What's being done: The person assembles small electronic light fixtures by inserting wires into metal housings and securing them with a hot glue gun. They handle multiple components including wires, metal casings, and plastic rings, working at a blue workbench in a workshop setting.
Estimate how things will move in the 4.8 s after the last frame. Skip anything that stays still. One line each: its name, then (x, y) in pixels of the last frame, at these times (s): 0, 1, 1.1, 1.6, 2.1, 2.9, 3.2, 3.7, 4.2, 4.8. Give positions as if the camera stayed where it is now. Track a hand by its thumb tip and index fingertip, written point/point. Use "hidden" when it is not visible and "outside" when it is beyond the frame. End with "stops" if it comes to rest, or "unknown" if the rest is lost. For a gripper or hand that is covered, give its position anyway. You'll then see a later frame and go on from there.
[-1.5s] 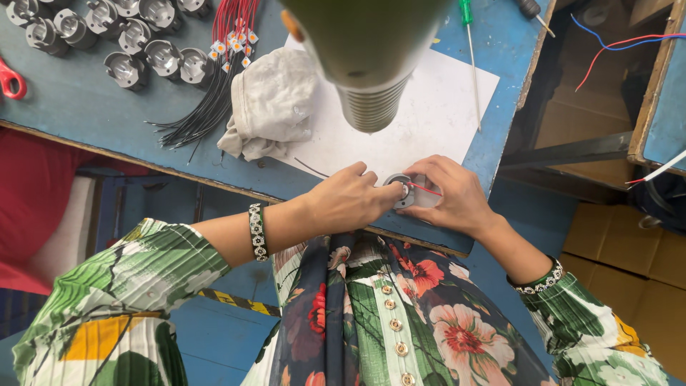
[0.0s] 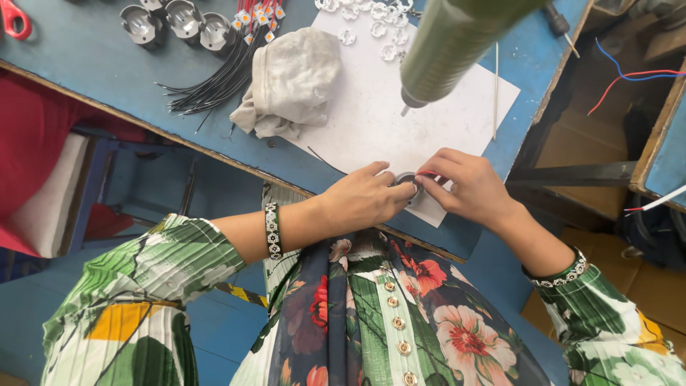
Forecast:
left hand: (395, 205)/(395, 197) (396, 204)/(395, 199) (396, 205)/(394, 200) (391, 201)/(396, 196) (387, 197)/(402, 186) (392, 193)/(407, 181) (392, 193)/(398, 189) (394, 197)/(393, 197) (390, 198)/(390, 197) (391, 202)/(397, 195)
right hand: (420, 179)/(421, 173) (415, 209)/(406, 169) (415, 209)/(406, 169) (412, 208)/(406, 168) (419, 173)/(420, 166) (483, 128)/(479, 128) (412, 214)/(427, 165) (406, 207)/(406, 163) stops

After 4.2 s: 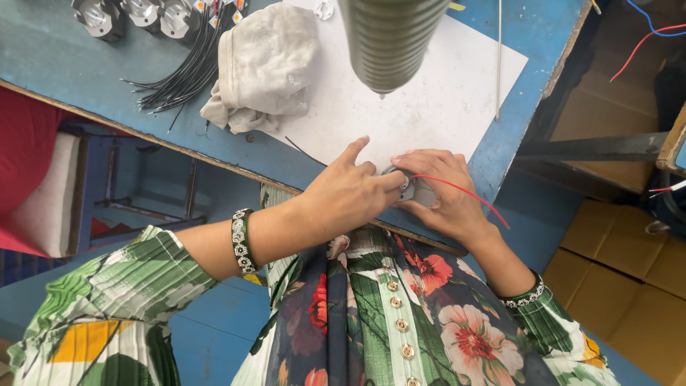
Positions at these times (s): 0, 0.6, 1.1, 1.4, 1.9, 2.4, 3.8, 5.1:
green electric screwdriver: (391, 38) (391, 38) (391, 38) (391, 38) (391, 38) (391, 38) (391, 38) outside
tiny metal screw: hidden hidden hidden hidden hidden (417, 92) (333, 117) (342, 145)
left hand: (382, 198)/(383, 196) (383, 202)/(389, 194) (389, 204)/(391, 189) (388, 201)/(395, 186) (385, 195)/(394, 186) (382, 197)/(392, 187) stops
right hand: (401, 207)/(397, 161) (399, 206)/(396, 159) (444, 84)/(445, 73) (416, 49)/(420, 41) (417, 47)/(430, 33) (423, 99)/(426, 92) (339, 120)/(338, 110) (357, 134)/(348, 127)

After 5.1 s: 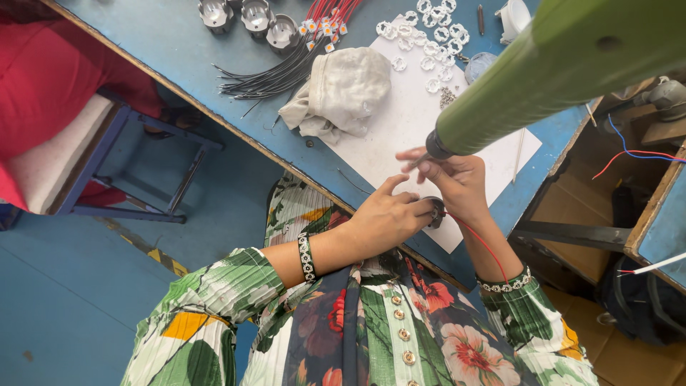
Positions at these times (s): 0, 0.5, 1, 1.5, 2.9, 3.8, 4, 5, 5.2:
green electric screwdriver: (557, 64) (539, 56) (633, 194) (610, 262) (578, 239) (584, 232) (605, 242) (643, 243) (644, 243)
left hand: (416, 221)/(422, 220) (416, 226)/(425, 224) (415, 225)/(422, 225) (417, 224)/(425, 221) (421, 220)/(421, 220) (418, 217)/(420, 218) (418, 216)/(427, 217) (436, 126)/(426, 124) (438, 105)/(435, 101)
right hand: (422, 164)/(414, 157) (542, 70)/(562, 1) outside outside/(628, 222) outside/(573, 217) (675, 289)/(578, 231) outside/(655, 253) outside/(671, 205) outside/(675, 207)

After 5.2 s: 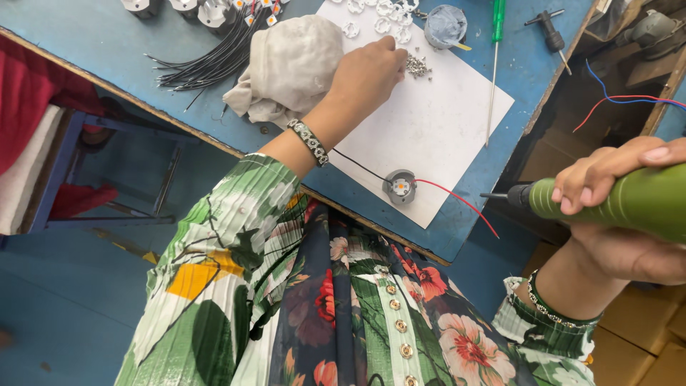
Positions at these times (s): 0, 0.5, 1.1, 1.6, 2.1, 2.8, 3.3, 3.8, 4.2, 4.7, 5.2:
round metal housing with LED and red and black wires: (400, 187) (400, 187) (400, 187) (400, 187) (400, 187) (400, 187) (400, 187) (398, 180) (389, 170) (398, 174) (400, 174)
green electric screwdriver: (616, 199) (612, 194) (611, 195) (577, 179) (567, 183) (566, 185) (571, 179) (572, 179) (567, 186) (557, 196) (547, 197)
tiny metal screw: hidden hidden (392, 79) (403, 151) (399, 158) (401, 163) (418, 157) (421, 161) (416, 168) hidden hidden
left hand: (401, 73)/(397, 69) (402, 76)/(406, 68) (400, 83)/(399, 77) (397, 150)/(399, 124) (396, 155)/(399, 130) (398, 157)/(408, 131) (395, 234)/(382, 206) (395, 204)/(401, 161) (372, 199)/(378, 172) (378, 189)/(393, 181) (380, 187)/(387, 181)
right hand: outside/(648, 154) outside/(642, 149) outside/(651, 151) outside/(648, 196) outside/(633, 201) outside/(626, 202) outside/(636, 192) outside/(631, 191) outside/(617, 201) (657, 282)/(588, 199) (662, 283)/(588, 166)

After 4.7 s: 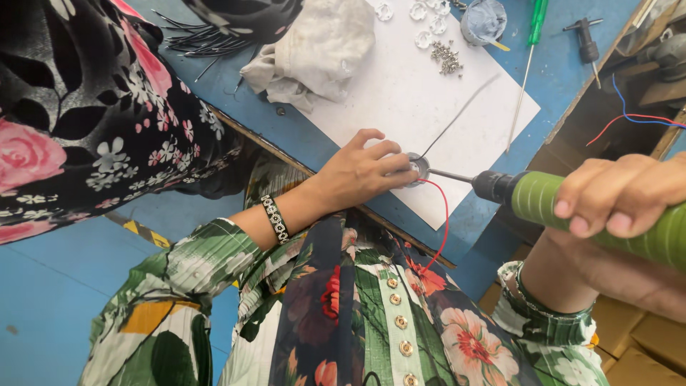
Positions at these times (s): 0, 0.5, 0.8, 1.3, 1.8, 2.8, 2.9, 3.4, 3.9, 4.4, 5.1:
round metal housing with LED and red and black wires: (415, 169) (417, 170) (417, 169) (418, 167) (420, 165) (403, 171) (404, 173) (404, 173) (410, 161) (408, 130) (414, 163)
green electric screwdriver: (600, 217) (592, 216) (588, 211) (579, 187) (578, 181) (635, 197) (634, 197) (633, 205) (648, 221) (677, 235) (633, 182)
left hand: (397, 182)/(414, 176) (401, 180)/(408, 176) (401, 182)/(409, 176) (399, 181)/(408, 175) (403, 178)/(410, 173) (396, 191)/(412, 158) (391, 189)/(414, 157) (401, 196)/(410, 150) (413, 186)/(415, 133) (391, 162)/(428, 106) (408, 182)/(423, 136)
right hand: outside/(634, 224) outside/(650, 190) outside/(637, 181) outside/(619, 161) outside/(580, 158) outside/(677, 159) outside/(678, 164) outside/(666, 185) (652, 251)/(682, 240) outside outside/(651, 141)

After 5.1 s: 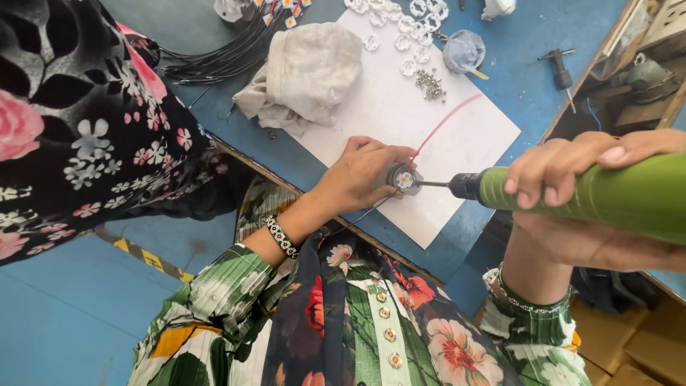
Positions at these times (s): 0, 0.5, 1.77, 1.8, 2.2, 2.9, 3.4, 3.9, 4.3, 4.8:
round metal housing with LED and red and black wires: (404, 179) (406, 178) (404, 181) (404, 181) (401, 180) (401, 179) (401, 177) (395, 180) (394, 184) (419, 184)
green electric screwdriver: (595, 193) (580, 191) (572, 191) (572, 191) (582, 197) (573, 193) (606, 179) (601, 122) (615, 34) (615, 34)
left hand: (399, 197)/(412, 154) (397, 196)/(412, 157) (395, 200)/(410, 169) (395, 200)/(410, 169) (394, 198)/(407, 168) (394, 197)/(408, 166) (394, 195)/(406, 165) (388, 196)/(400, 165) (396, 209)/(387, 160) (419, 229)/(419, 161)
right hand: outside/(607, 156) outside/(602, 156) outside/(550, 169) outside/(548, 166) outside/(578, 170) (667, 269)/(567, 160) outside/(658, 125) (520, 144)/(583, 95) (573, 137)/(617, 115) (516, 149)/(517, 141)

